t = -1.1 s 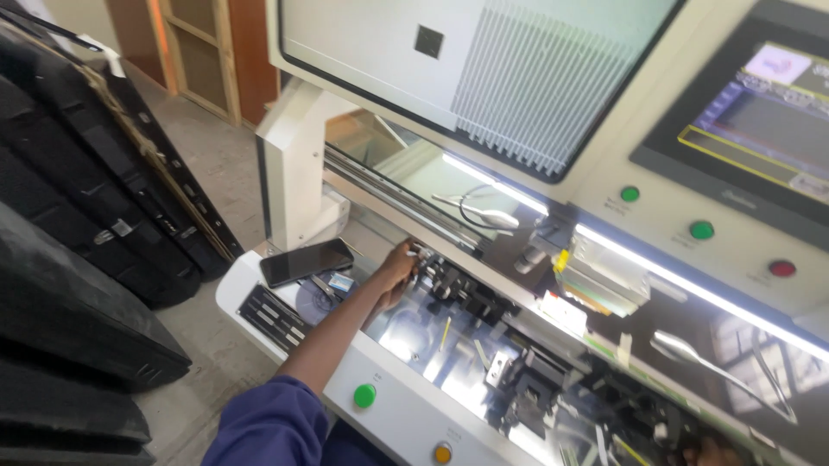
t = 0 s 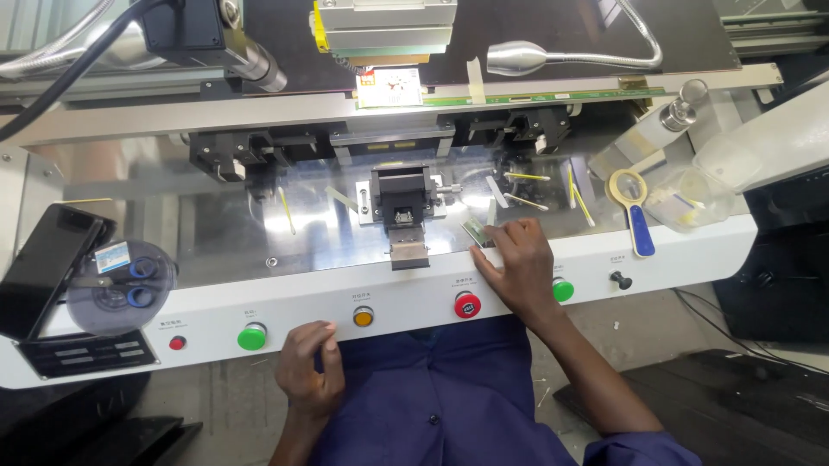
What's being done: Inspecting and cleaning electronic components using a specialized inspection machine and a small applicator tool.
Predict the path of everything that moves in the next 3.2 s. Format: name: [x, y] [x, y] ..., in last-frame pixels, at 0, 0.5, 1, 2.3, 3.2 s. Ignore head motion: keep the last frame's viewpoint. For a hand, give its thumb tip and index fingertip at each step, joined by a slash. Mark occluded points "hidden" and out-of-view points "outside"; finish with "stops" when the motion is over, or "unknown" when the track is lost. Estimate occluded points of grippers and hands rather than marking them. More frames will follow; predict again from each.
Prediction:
small red, white and green box: [389, 87] [389, 87] [391, 90] [496, 191] [496, 191]
yellow cotton swab: [286, 210] [286, 210] [286, 210] [289, 203] [695, 152]
left hand: [326, 340]/[331, 331] [329, 354]/[341, 347] [322, 365]/[336, 362] [282, 215]/[269, 211] [453, 390]/[447, 390]
right hand: [477, 246]/[487, 228] [472, 229]/[478, 218] [411, 125]/[414, 113] [515, 241]/[509, 235] [697, 163]/[689, 156]

